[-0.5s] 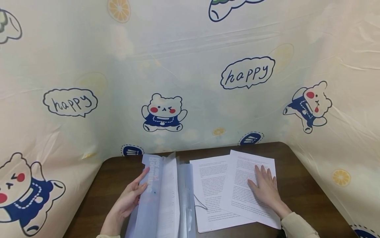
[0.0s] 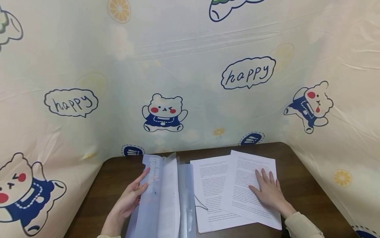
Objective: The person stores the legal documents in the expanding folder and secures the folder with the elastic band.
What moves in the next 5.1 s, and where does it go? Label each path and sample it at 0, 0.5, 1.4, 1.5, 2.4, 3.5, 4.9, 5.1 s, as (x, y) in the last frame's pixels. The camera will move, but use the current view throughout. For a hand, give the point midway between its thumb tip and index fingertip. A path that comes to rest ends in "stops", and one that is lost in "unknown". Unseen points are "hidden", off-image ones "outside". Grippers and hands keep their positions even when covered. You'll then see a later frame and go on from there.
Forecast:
stack of printed white documents: (252, 188) (254, 188) (255, 187) (255, 187) (260, 187) stops
right hand: (247, 179) (248, 180) (255, 179) (256, 179) (268, 178) (270, 181) (278, 181) (279, 180)

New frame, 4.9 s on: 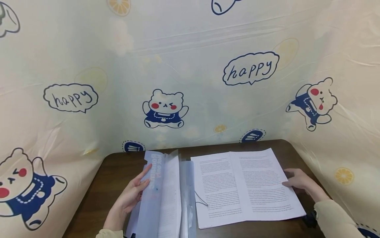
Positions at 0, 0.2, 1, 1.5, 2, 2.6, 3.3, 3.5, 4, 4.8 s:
stack of printed white documents: (264, 184) (263, 183) (257, 180) (253, 179) (249, 179) (238, 184) (226, 188) (221, 190) (214, 195) (205, 191)

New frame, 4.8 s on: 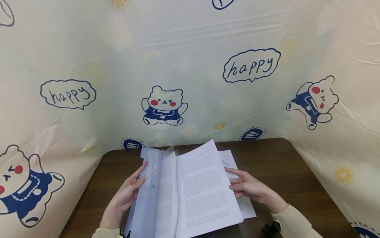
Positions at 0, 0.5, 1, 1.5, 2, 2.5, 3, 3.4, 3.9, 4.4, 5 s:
stack of printed white documents: (204, 189) (200, 190) (201, 188) (196, 191) (193, 194) (191, 195) (189, 195) (188, 196) (185, 196) (183, 197) (180, 197)
right hand: (221, 178) (216, 178) (216, 176) (210, 180) (204, 185) (200, 184) (196, 184) (192, 185) (188, 187) (182, 189) (177, 192)

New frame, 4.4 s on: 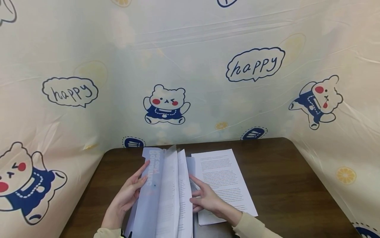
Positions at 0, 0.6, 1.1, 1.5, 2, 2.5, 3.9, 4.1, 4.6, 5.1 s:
stack of printed white documents: (220, 185) (220, 185) (220, 185) (220, 185) (220, 185) (220, 185) (229, 187) stops
right hand: (184, 188) (179, 191) (178, 192) (178, 193) (197, 183) (226, 173) (249, 171) (250, 173) (247, 181) (243, 183)

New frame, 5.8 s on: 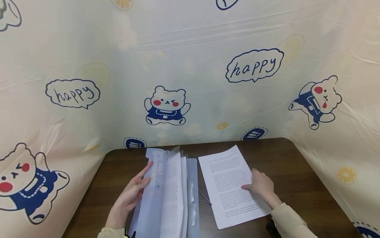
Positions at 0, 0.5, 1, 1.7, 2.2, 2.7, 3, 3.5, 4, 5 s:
stack of printed white documents: (230, 186) (231, 186) (229, 185) (235, 182) (235, 183) (230, 188) (227, 190) (222, 195) (225, 190) (230, 189)
right hand: (243, 182) (245, 178) (246, 177) (252, 175) (253, 175) (249, 180) (246, 183) (239, 186) (242, 180) (246, 180)

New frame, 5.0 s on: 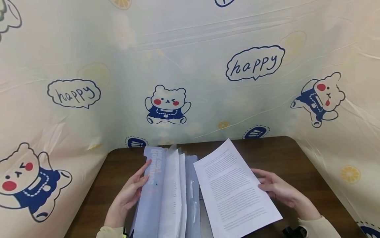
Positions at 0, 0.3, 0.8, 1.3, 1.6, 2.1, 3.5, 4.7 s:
stack of printed white documents: (230, 188) (222, 189) (211, 189) (206, 195) (205, 196) (204, 195) (195, 197) (192, 196)
right hand: (247, 179) (239, 179) (226, 181) (223, 191) (221, 192) (217, 191) (192, 195) (188, 199)

